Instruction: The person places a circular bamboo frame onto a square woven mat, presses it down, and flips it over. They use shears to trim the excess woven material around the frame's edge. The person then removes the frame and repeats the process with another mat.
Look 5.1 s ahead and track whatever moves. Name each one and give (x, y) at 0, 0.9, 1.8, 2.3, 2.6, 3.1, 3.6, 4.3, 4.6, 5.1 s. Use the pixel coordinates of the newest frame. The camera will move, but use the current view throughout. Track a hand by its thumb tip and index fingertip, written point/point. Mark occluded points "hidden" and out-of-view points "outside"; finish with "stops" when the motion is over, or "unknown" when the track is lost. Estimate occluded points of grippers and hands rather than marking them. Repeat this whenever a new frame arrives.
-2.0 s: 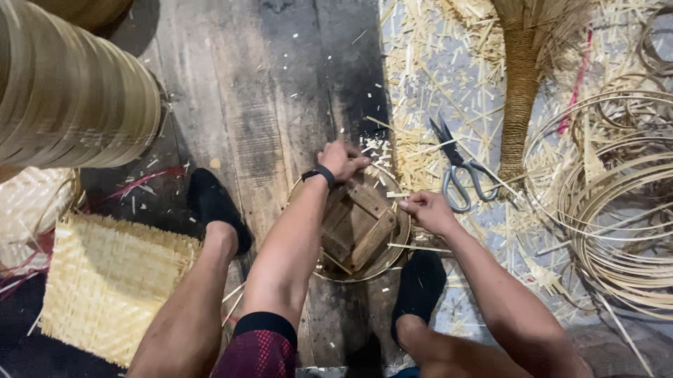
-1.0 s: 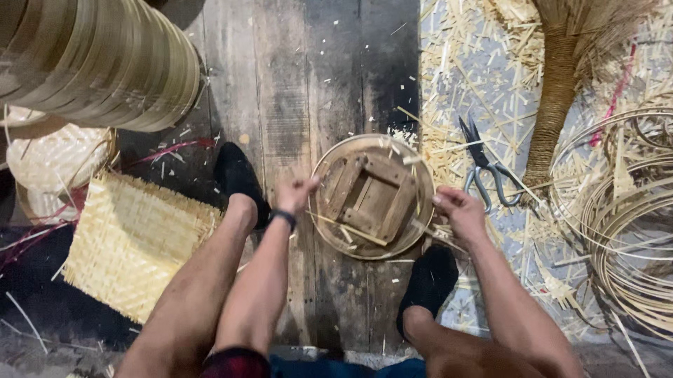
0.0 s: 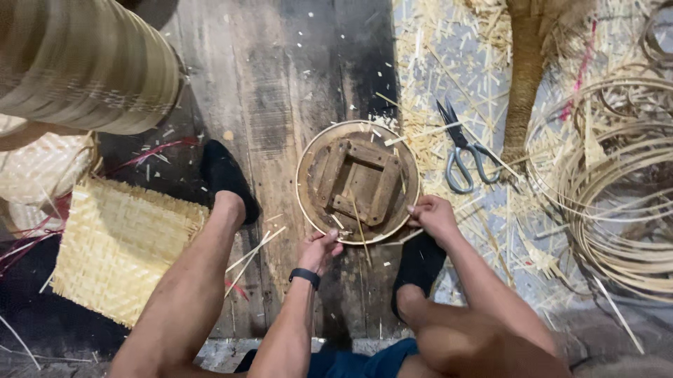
round wooden mold: (357, 184) (408, 189) (377, 170) (364, 193) (347, 184) (352, 178) (353, 177) (324, 178) (311, 179) (286, 180)
round woven bamboo tray: (357, 182) (339, 153) outside outside outside outside outside outside outside hidden
woven bamboo mat: (126, 250) (126, 250) (126, 250) (126, 250) (125, 257) (123, 252) (110, 257) (347, 177) (350, 178) (356, 174)
left hand: (335, 231)/(332, 234) (287, 179)/(288, 169) (195, 230)/(167, 203) (185, 274)/(174, 270) (188, 277)/(161, 266) (184, 254)/(176, 256) (117, 268)/(117, 272) (344, 249)/(341, 244) (292, 188)/(285, 192) (302, 209)/(301, 214)
right hand: (408, 203)/(416, 200) (451, 173)/(428, 158) (423, 159)/(406, 151) (414, 198)/(403, 185) (385, 213)/(379, 220) (396, 211)/(389, 222) (404, 211)/(394, 227) (415, 184)/(418, 184) (409, 184)/(414, 181) (344, 216)/(342, 184)

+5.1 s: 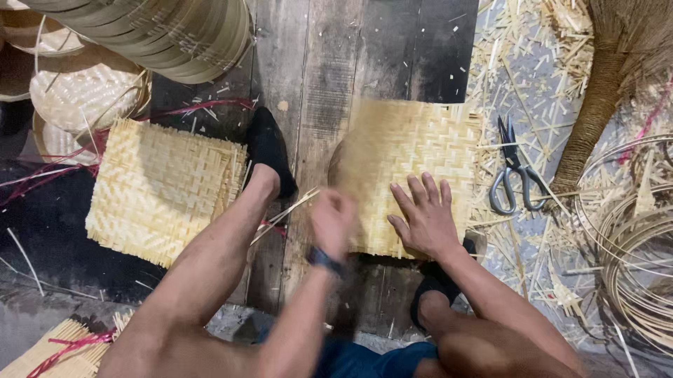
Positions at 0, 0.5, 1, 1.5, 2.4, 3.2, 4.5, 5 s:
woven bamboo mat: (410, 176) (392, 174) (383, 171) (377, 170) (402, 173) stops
circular bamboo hoop: hidden hidden outside outside (595, 336) (550, 361) (463, 205) (404, 188)
left hand: (348, 201)/(344, 205) (331, 181)/(319, 176) (329, 180)/(317, 179) (330, 177)/(302, 163) (442, 149)/(436, 194) (444, 173)/(435, 208) (321, 136)/(330, 156) (332, 174)/(325, 166)
right hand: (391, 216)/(396, 183) (391, 215)/(393, 182) (427, 204)/(434, 175) (617, 255)/(616, 246) outside/(670, 213) (493, 189)/(549, 210) (595, 159)/(548, 164) (466, 181)/(477, 173)

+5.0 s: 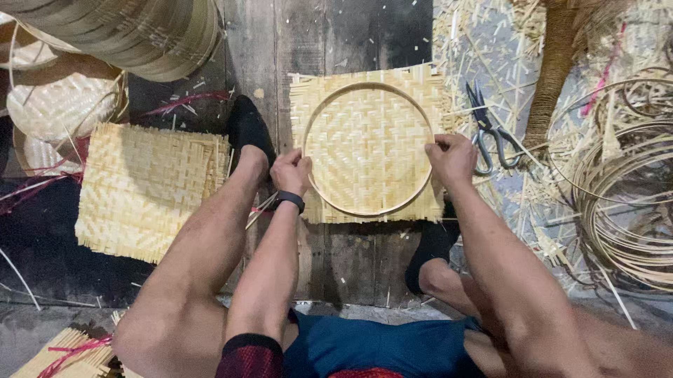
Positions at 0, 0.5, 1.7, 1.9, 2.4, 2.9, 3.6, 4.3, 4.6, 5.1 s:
woven bamboo mat: (368, 145) (368, 145) (368, 145) (372, 157) (383, 153) (380, 159) (374, 159) (371, 164) (368, 168) (372, 148)
circular bamboo hoop: (369, 149) (369, 147) (386, 166) (390, 173) (403, 156) (399, 150) (386, 155) (386, 156) (379, 167) (378, 167)
left hand: (306, 157)/(299, 150) (308, 161)/(305, 155) (317, 144)/(302, 129) (373, 109)/(367, 91) (384, 85)/(381, 75) (382, 84)/(370, 99) (375, 87)/(366, 99) (324, 113)/(322, 126) (319, 113)/(325, 122) (305, 139)/(299, 135)
right hand: (429, 146)/(438, 138) (430, 143)/(435, 136) (420, 165)/(446, 129) (362, 235)/(365, 186) (380, 154)/(383, 125) (407, 86)/(407, 85) (423, 103)/(422, 120) (346, 86)/(374, 104) (358, 97)/(369, 89) (514, 176)/(533, 168)

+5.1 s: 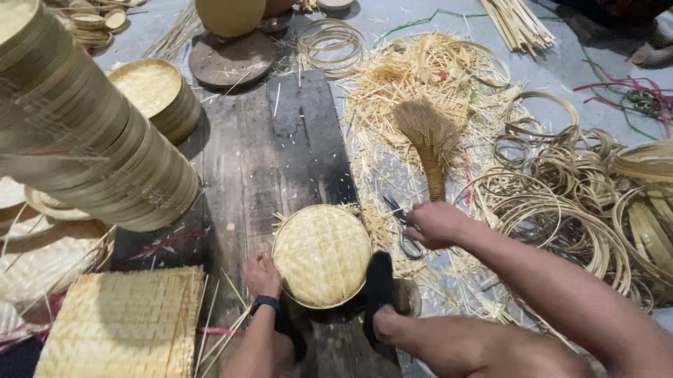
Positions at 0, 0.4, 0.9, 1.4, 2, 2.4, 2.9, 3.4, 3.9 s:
round wooden mold: hidden hidden (334, 246) (331, 256) (339, 257) (340, 263) (333, 250) stops
woven bamboo mat: (322, 255) (320, 270) (335, 248) (333, 260) (341, 262) (340, 265) (333, 252) stops
circular bamboo hoop: (322, 256) (320, 272) (335, 253) (333, 259) (341, 260) (340, 264) (333, 251) stops
metal shears: (404, 224) (404, 224) (404, 224) (404, 224) (404, 224) (411, 245) (395, 252) (380, 240) (380, 240)
left hand: (267, 255)/(262, 255) (264, 258)/(270, 271) (253, 244)/(277, 241) (323, 266)/(293, 260) (328, 260)/(316, 243) (367, 260)/(338, 235) (359, 261)/(350, 233) (360, 268)/(353, 238) (352, 275)/(357, 245)
right hand: (404, 233)/(417, 228) (361, 239)/(364, 247) (398, 216)/(380, 228) (343, 249)/(345, 225) (360, 242)/(359, 225) (417, 266)/(429, 257) (394, 257)/(402, 253) (384, 247)/(397, 239) (389, 246)/(393, 246)

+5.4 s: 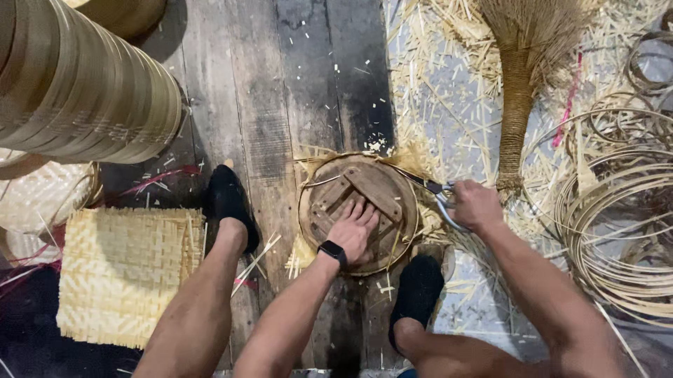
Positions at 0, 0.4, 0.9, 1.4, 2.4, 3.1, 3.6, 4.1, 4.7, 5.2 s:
metal shears: (437, 192) (437, 193) (437, 193) (432, 193) (420, 188) (437, 194) (435, 193) (437, 194) (427, 185) (465, 169)
left hand: (367, 249)/(376, 212) (371, 242)/(366, 201) (393, 230)/(367, 183) (383, 244)/(376, 191) (400, 213)/(362, 187) (385, 250)/(373, 204) (363, 263)/(376, 218) (383, 247)/(363, 205) (390, 244)/(369, 214) (378, 193)/(373, 196)
right hand: (441, 205)/(458, 192) (437, 201)/(454, 199) (434, 204)/(452, 199) (431, 202)/(449, 193) (439, 190)/(446, 182) (446, 199)/(454, 196) (446, 210)/(456, 194) (440, 208)/(455, 193) (430, 199)/(449, 190) (462, 188)/(487, 188)

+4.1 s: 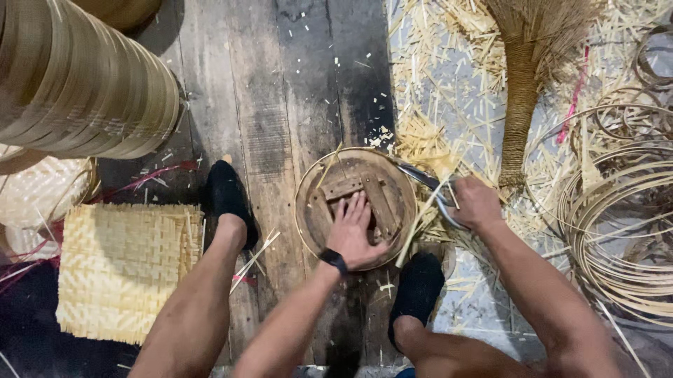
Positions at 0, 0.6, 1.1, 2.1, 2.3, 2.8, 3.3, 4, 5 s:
round wooden mold: (354, 209) (357, 207) (356, 209) (357, 213) (356, 214) (360, 211) (359, 202) (381, 198) (421, 243)
woven bamboo mat: (354, 209) (357, 207) (356, 209) (357, 210) (356, 212) (360, 209) (359, 200) (366, 184) (312, 166)
circular bamboo hoop: (354, 209) (357, 207) (356, 209) (357, 210) (356, 212) (360, 209) (359, 200) (372, 189) (312, 166)
metal shears: (437, 188) (427, 178) (466, 163) (464, 169) stops
left hand: (383, 242)/(363, 200) (390, 239)/(368, 209) (377, 188)/(372, 190) (335, 151)/(323, 160) (315, 172)/(309, 172) (305, 218)/(305, 222) (339, 249)/(332, 249) (337, 232)/(326, 218) (376, 188)/(368, 163)
right hand: (440, 202)/(456, 186) (431, 192)/(450, 183) (463, 181)/(489, 181) (411, 219)/(419, 214) (409, 221)/(410, 223) (412, 226)/(412, 227) (412, 223)/(414, 224) (376, 205)/(377, 193) (466, 250)/(442, 236)

